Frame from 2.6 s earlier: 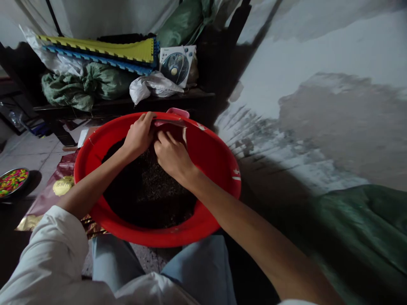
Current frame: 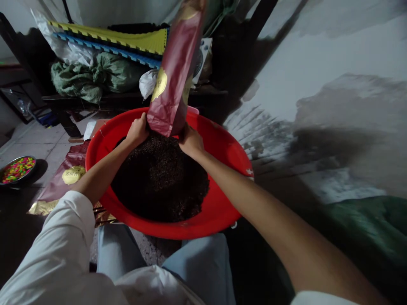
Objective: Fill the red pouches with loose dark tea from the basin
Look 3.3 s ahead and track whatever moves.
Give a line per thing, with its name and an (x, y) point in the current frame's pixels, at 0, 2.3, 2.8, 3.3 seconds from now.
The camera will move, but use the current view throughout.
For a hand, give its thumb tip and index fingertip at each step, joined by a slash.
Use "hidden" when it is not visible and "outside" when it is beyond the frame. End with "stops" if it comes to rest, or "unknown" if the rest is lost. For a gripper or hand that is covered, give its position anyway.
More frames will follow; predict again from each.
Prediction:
red foil tea pouch: (176, 72) (164, 160) (163, 156) (182, 94)
left hand: (145, 129)/(148, 119) (135, 188)/(131, 188) (140, 173)/(132, 169) (146, 88)/(134, 107)
right hand: (181, 132)/(180, 128) (185, 196)/(186, 195) (184, 179)/(191, 182) (227, 71)/(221, 101)

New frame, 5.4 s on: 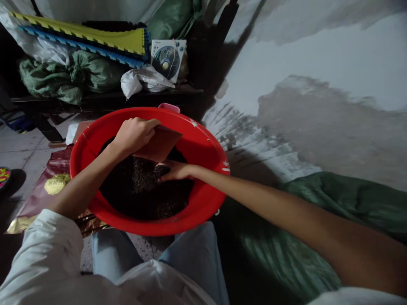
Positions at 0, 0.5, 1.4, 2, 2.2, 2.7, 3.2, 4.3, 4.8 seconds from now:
red foil tea pouch: (158, 144) (158, 146) (151, 146) (149, 146) (149, 146) (150, 146) (149, 146) (155, 139) (155, 138)
handful of dark tea: hidden (199, 148) (178, 124) (178, 126) (178, 127) (179, 132) (172, 142) hidden hidden
left hand: (149, 128)/(159, 124) (158, 139)/(169, 135) (159, 140)/(165, 141) (155, 139)/(166, 137) (152, 138)/(164, 137) (155, 137)/(165, 135) (155, 135)/(162, 133) (148, 124)/(155, 118) (146, 120)/(152, 116)
right hand: (157, 182)/(154, 167) (184, 140)/(191, 139) (161, 117)/(172, 108) (164, 127)/(171, 115) (163, 128)/(169, 117) (163, 131)/(165, 121) (161, 145)/(159, 137) (176, 144)/(164, 136) (177, 166)/(168, 151)

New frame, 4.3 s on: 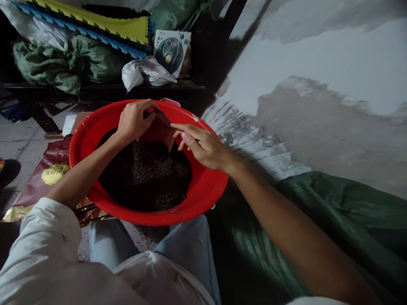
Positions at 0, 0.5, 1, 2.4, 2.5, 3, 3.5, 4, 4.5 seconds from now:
red foil tea pouch: (157, 131) (157, 130) (156, 129) (164, 116) (164, 115) (161, 117) (164, 117) (167, 117) (151, 110)
left hand: (151, 115)/(158, 109) (149, 110)/(155, 107) (150, 107)/(154, 105) (158, 108)/(150, 90) (160, 111)/(153, 95) (144, 90)/(141, 91) (137, 129)/(132, 103) (149, 115)/(146, 117) (132, 87)/(131, 103)
right hand: (180, 136)/(166, 127) (177, 159)/(168, 145) (177, 143)/(167, 129) (186, 102)/(187, 101) (185, 103)/(186, 102) (187, 106)/(187, 105) (194, 107)/(194, 108) (192, 113)/(190, 112) (164, 119)/(158, 113)

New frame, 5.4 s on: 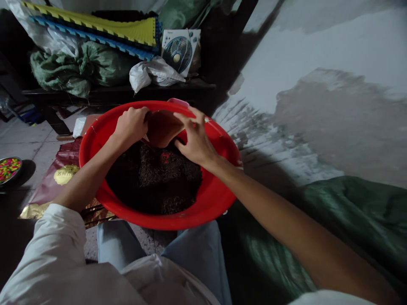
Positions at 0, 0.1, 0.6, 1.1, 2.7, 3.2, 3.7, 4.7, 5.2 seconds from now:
red foil tea pouch: (163, 130) (164, 130) (172, 141) (172, 144) (162, 142) (163, 128) (169, 140) (159, 134) (167, 144)
left hand: (149, 121)/(153, 117) (151, 121)/(152, 117) (168, 130)/(160, 124) (167, 133)/(171, 129) (166, 135)/(167, 139) (151, 110)/(153, 117) (160, 124)/(161, 127) (147, 113)/(149, 117) (160, 128)/(161, 130)
right hand: (173, 139)/(171, 123) (173, 144)/(172, 131) (165, 207)/(159, 178) unknown

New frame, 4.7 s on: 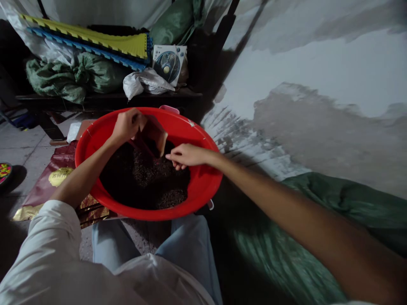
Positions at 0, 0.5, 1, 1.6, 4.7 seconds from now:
red foil tea pouch: (151, 137) (158, 147) (158, 147) (147, 132) (158, 137)
left hand: (139, 119)/(142, 122) (151, 132)/(152, 134) (152, 136)/(155, 138) (134, 112)/(136, 115) (145, 130)/(149, 129)
right hand: (161, 161)/(172, 167) (151, 208)/(156, 181) (157, 166)/(156, 171) (172, 154)/(171, 139) (141, 162)/(144, 148)

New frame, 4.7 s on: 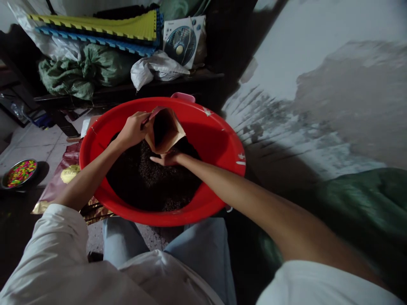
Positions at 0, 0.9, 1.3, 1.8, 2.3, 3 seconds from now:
red foil tea pouch: (164, 130) (165, 132) (164, 132) (162, 123) (160, 130) (155, 132)
left hand: (148, 123)/(154, 122) (149, 126)/(153, 124) (149, 126)/(154, 122) (146, 127)/(147, 128) (147, 132)/(152, 128) (138, 124)/(135, 127)
right hand: (147, 158)/(151, 143) (149, 192)/(135, 174) (146, 190)/(127, 184) (153, 155)/(140, 145) (164, 136)/(158, 132) (132, 198)/(123, 184)

